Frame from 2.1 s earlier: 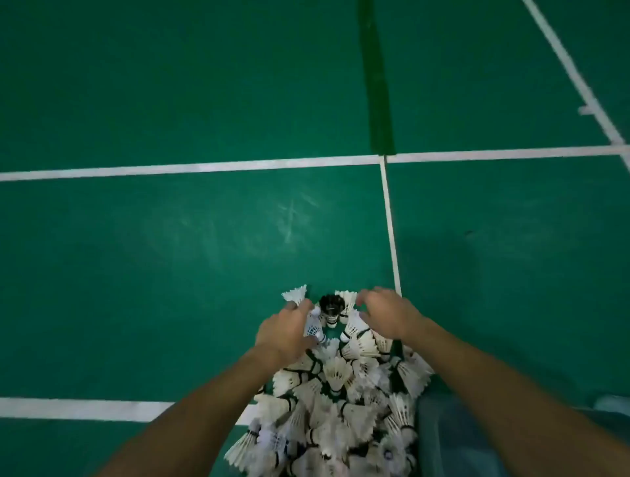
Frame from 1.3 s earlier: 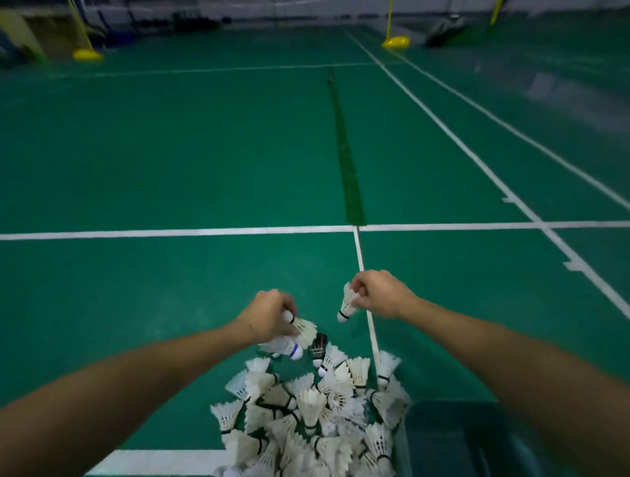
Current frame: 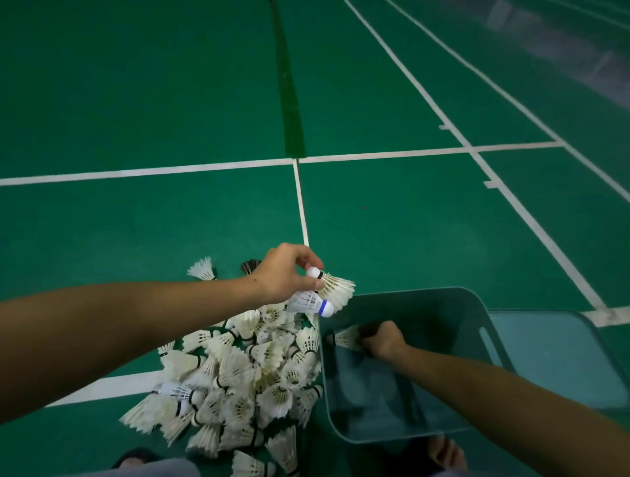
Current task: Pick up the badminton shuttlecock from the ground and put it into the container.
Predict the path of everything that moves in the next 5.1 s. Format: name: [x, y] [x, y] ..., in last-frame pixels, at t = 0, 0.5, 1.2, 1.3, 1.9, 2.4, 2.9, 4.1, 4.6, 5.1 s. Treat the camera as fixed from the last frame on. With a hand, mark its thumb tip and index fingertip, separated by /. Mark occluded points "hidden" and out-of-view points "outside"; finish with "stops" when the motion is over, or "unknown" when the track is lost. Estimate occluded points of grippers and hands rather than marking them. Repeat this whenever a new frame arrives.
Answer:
white feather shuttlecock: [333, 288] [369, 283] [377, 327] [377, 326] [358, 338] [357, 343] stops
white shuttlecock with blue band: [310, 304] [346, 309] [334, 301] [335, 302] [328, 317] [354, 318] [403, 329] [371, 339] [364, 340] [364, 340]
left hand: [323, 285]/[320, 269] [360, 293]/[352, 273] [329, 299]/[343, 290] [329, 301]/[342, 287] [329, 309]/[333, 293] [353, 319]/[360, 308] [389, 322]/[385, 317] [373, 321]/[371, 315] [268, 275]/[265, 277] [283, 298]/[285, 284]
right hand: [361, 348]/[365, 345] [376, 287]/[373, 290] [392, 327]/[397, 331] [396, 328]/[399, 330] [366, 340]/[375, 341] [380, 333]/[371, 295] [420, 331]/[423, 329] [389, 337]/[388, 338] [324, 264]/[321, 269] [327, 272]/[312, 277]

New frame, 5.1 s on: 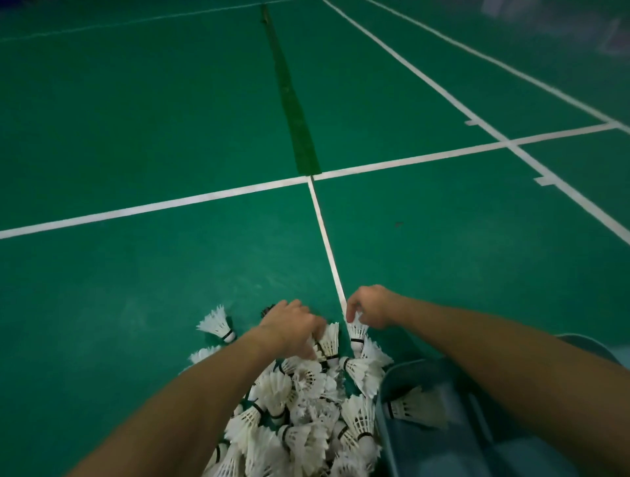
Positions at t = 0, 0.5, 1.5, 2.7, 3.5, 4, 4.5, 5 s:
white feather shuttlecock: [357, 333] [358, 303] [521, 420] [448, 400] stops
white feather shuttlecock: hidden [304, 315] [498, 436] [470, 448] [504, 405] [462, 392] [477, 403] [465, 402]
white feather shuttlecock: hidden [293, 332] outside outside outside [460, 460] [479, 452] [521, 418]
left hand: [317, 355]/[318, 335] [302, 325]/[295, 313] outside [484, 465]/outside [451, 458]/[458, 460] [450, 434]/[460, 450] [480, 456]/[478, 456] [482, 431]/[474, 431]
right hand: [369, 315]/[350, 323] [366, 292]/[359, 296] [546, 420]/[536, 407] [515, 454]/[490, 440] [534, 417]/[533, 415] [492, 405]/[488, 399] [514, 421]/[498, 404] [539, 426]/[552, 433]

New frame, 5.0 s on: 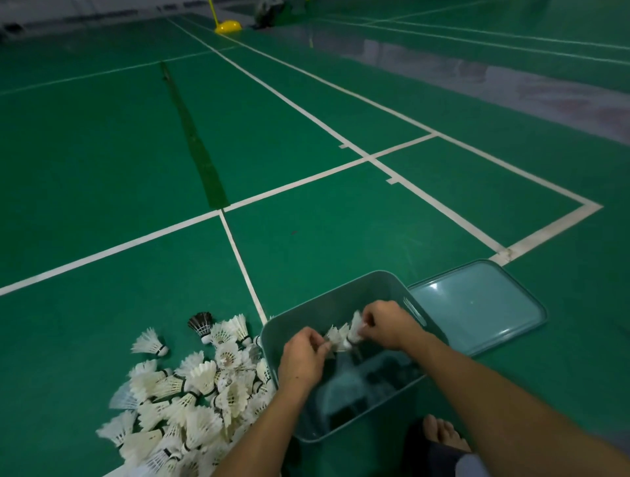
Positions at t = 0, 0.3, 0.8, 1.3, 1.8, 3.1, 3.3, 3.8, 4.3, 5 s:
white feather shuttlecock: [239, 329] [239, 329] [239, 329] [239, 329] [239, 329] [244, 294] [264, 271] [370, 305] [375, 327] [361, 327]
white feather shuttlecock: [220, 333] [220, 333] [220, 333] [220, 333] [220, 333] [213, 310] [232, 279] [331, 355] [339, 372] [337, 359]
black feather shuttlecock: [202, 326] [202, 326] [202, 326] [202, 326] [202, 326] [198, 297] [218, 262] [321, 331] [320, 372] [316, 368]
left hand: [331, 343]/[325, 343] [328, 347]/[315, 349] [318, 344]/[310, 348] [312, 313]/[311, 317] [189, 306]/[185, 310] [207, 314]/[200, 312] [225, 283]/[216, 280] [324, 350]/[309, 349] [332, 368]/[318, 367] [334, 355]/[319, 352]
right hand: [363, 329]/[370, 331] [381, 324]/[376, 326] [363, 340]/[362, 334] [353, 312]/[349, 313] [234, 306]/[234, 307] [251, 286]/[251, 286] [271, 265]/[276, 266] [380, 299]/[383, 299] [386, 330]/[382, 334] [375, 329]/[372, 324]

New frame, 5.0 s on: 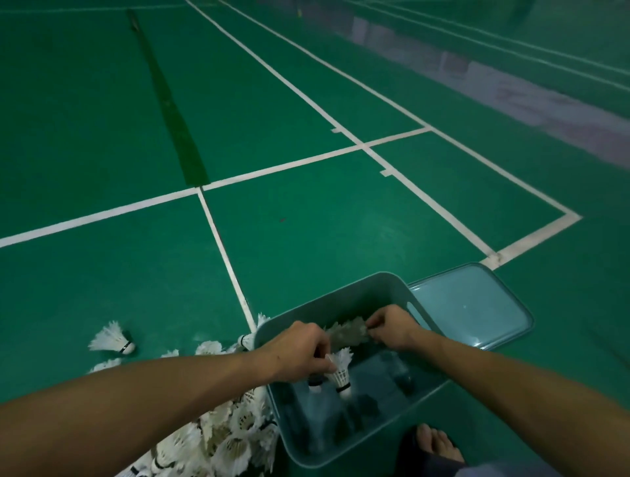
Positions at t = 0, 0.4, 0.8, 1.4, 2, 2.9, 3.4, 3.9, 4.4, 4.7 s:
white feather shuttlecock: [341, 371] [337, 381] [329, 407] [320, 427] stops
black feather shuttlecock: [315, 380] [310, 390] [302, 371] [315, 366] [329, 376] [338, 415] stops
white feather shuttlecock: hidden hidden hidden hidden hidden hidden hidden hidden [175, 407] [250, 368]
white feather shuttlecock: hidden hidden hidden hidden hidden hidden [201, 361] [204, 363] [190, 344] [217, 325]
white feather shuttlecock: hidden hidden hidden hidden hidden hidden [170, 389] [165, 380] [160, 371] [182, 360]
left hand: [337, 366]/[320, 362] [324, 374]/[322, 358] [305, 361]/[312, 351] [312, 359]/[316, 355] [322, 364]/[323, 356] [312, 354]/[311, 359] [179, 351]/[181, 351] [181, 389]/[207, 366] [172, 358]/[178, 349] [203, 335]/[196, 330]
right hand: [374, 334]/[370, 327] [343, 375]/[348, 369] [345, 400]/[347, 398] [342, 420]/[337, 420] [333, 377]/[338, 369] [344, 396]/[347, 391] [212, 380]/[214, 387] [205, 399]/[204, 407] [191, 393]/[193, 383] [258, 338]/[254, 337]

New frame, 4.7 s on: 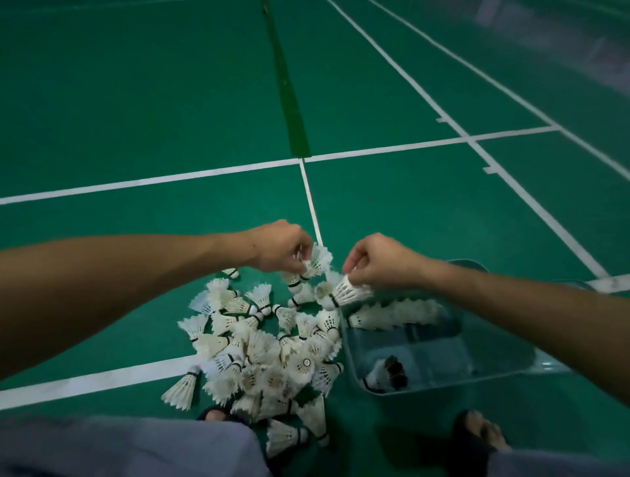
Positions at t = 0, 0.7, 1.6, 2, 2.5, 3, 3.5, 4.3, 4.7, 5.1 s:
white feather shuttlecock: [348, 292] [426, 364] [412, 372] stops
white feather shuttlecock: [319, 261] [403, 307] [404, 319] [431, 324] [420, 366] [426, 358] [426, 367] stops
white feather shuttlecock: [293, 277] [387, 329] [386, 336] [382, 330] [380, 340] [397, 336] [399, 342] [444, 325] [432, 357] [436, 364]
left hand: [307, 266]/[303, 261] [397, 310]/[393, 312] [396, 315]/[391, 319] [389, 322]/[385, 297] [388, 332]/[383, 325] [397, 330]/[396, 328] [397, 334]/[396, 333] [406, 338]/[404, 335] [409, 367]/[395, 359] [415, 353]/[404, 346]
right hand: [353, 276]/[349, 275] [439, 357]/[433, 351] [407, 339]/[404, 315] [433, 328]/[445, 336] [427, 368]/[432, 362] [429, 351]/[437, 341] [438, 370]/[439, 367] [454, 328]/[454, 324] [447, 359]/[452, 355] [450, 366]/[451, 363]

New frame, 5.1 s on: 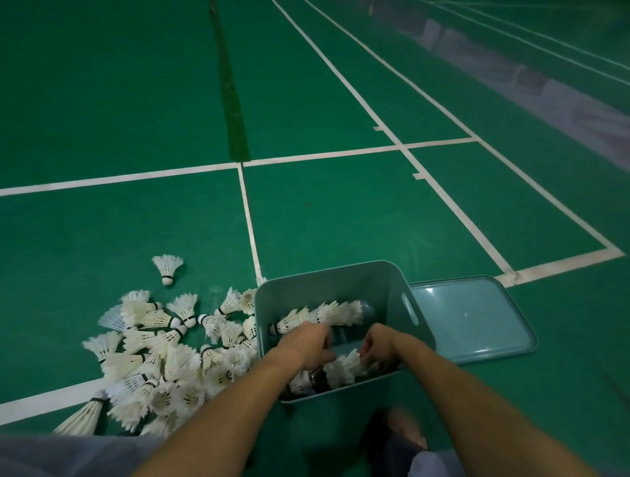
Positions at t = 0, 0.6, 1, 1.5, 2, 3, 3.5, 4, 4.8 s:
white feather shuttlecock: hidden hidden hidden [201, 366] [180, 327] [373, 346] [367, 366] stops
white feather shuttlecock: hidden hidden hidden [181, 355] [178, 273] [325, 319] [319, 321] [316, 316] [378, 332]
white feather shuttlecock: hidden hidden hidden [169, 370] [176, 289] [318, 337] [310, 336] [305, 323] [306, 332]
left hand: [334, 355]/[325, 349] [231, 283]/[215, 294] [174, 379]/[196, 360] [184, 363]/[173, 355] [187, 280]/[169, 286] [328, 335]/[312, 328] [322, 339]/[309, 329] [312, 331]/[303, 324] [305, 325]/[307, 323]
right hand: [368, 364]/[369, 362] [231, 296]/[239, 301] [222, 370]/[210, 375] [227, 358]/[225, 362] [203, 303]/[205, 301] [380, 336]/[379, 328] [377, 370]/[378, 363] [320, 331]/[310, 318] [382, 330]/[387, 316]

